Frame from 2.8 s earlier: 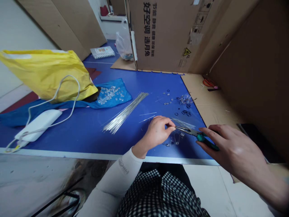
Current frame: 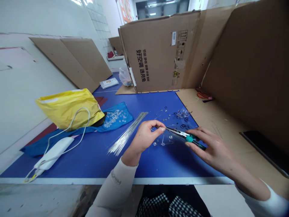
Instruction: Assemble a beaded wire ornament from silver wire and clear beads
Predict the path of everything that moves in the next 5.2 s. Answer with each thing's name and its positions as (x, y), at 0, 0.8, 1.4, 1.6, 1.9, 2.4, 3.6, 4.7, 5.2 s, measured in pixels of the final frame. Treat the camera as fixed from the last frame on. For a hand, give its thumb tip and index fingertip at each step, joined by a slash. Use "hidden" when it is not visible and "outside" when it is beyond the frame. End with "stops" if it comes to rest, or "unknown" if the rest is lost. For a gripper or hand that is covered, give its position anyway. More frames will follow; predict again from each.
green-handled needle-nose pliers: (189, 138) (191, 139) (191, 140) (191, 141) (190, 141) (192, 141) (219, 138) (222, 139) (222, 139)
silver wire ornament with clear beads: (164, 134) (168, 133) (168, 133) (168, 134) (167, 134) (165, 135) (162, 127) stops
left hand: (164, 127)/(166, 129) (165, 129)/(166, 130) (164, 129)/(165, 132) (164, 129)/(165, 132) (164, 129)/(165, 132) (163, 127)/(164, 128) (159, 122)/(157, 121) (161, 125)/(161, 123) (161, 124)/(161, 121)
right hand: (187, 142)/(185, 134) (190, 146)/(188, 134) (190, 146)/(188, 136) (189, 146)/(188, 136) (189, 147)/(189, 137) (192, 146)/(190, 136) (217, 140)/(219, 139) (170, 122)/(166, 122) (173, 129)/(166, 126)

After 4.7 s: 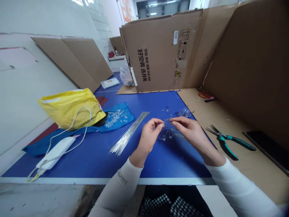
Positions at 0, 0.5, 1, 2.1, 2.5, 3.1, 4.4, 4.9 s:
right hand: (172, 122)/(169, 122) (175, 129)/(169, 126) (178, 128)/(173, 122) (177, 122)/(175, 124) (177, 123)/(176, 124) (179, 122)/(177, 124) (178, 122)/(175, 124) (176, 125)/(175, 126)

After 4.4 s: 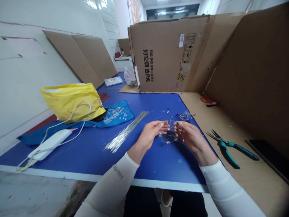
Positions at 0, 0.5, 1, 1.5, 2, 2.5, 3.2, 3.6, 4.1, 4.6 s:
right hand: (178, 122)/(175, 124) (176, 124)/(175, 126) (176, 124)/(176, 127) (179, 122)/(177, 126) (177, 123)/(176, 126) (176, 124)/(175, 126) (176, 123)/(176, 123) (180, 122)/(178, 122) stops

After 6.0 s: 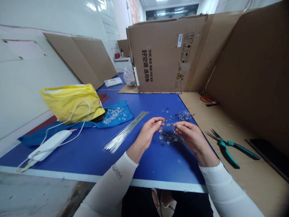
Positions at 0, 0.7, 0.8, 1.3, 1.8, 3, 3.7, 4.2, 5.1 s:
left hand: (162, 122)/(164, 119) (163, 121)/(162, 121) (162, 121)/(162, 120) (159, 119)/(160, 119) (161, 120)/(161, 119) (161, 121)/(164, 122) (162, 122)/(162, 125) (159, 120)/(160, 123) (156, 117)/(157, 121)

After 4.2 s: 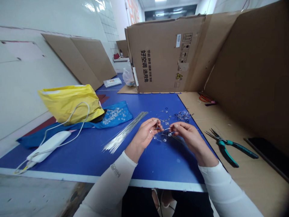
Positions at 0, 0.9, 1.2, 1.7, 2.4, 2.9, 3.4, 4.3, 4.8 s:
left hand: (158, 120)/(159, 123) (155, 117)/(156, 120) (156, 117)/(156, 120) (156, 118)/(157, 120) (159, 120)/(160, 123) (162, 123)/(162, 124) stops

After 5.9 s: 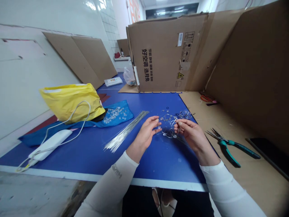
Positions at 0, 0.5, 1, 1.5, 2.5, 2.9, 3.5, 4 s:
left hand: (159, 119)/(160, 118) (164, 122)/(162, 123) (163, 122)/(161, 122) (165, 123)/(162, 124) (164, 122)/(167, 120) (160, 121)/(161, 118) (165, 120)/(168, 126) (162, 118)/(164, 120)
right hand: (178, 122)/(176, 122) (180, 121)/(178, 120) (179, 120)/(177, 119) (178, 121)/(177, 119) (175, 124)/(174, 125) (175, 123)/(174, 123) (174, 128)/(169, 126) (172, 129)/(168, 124)

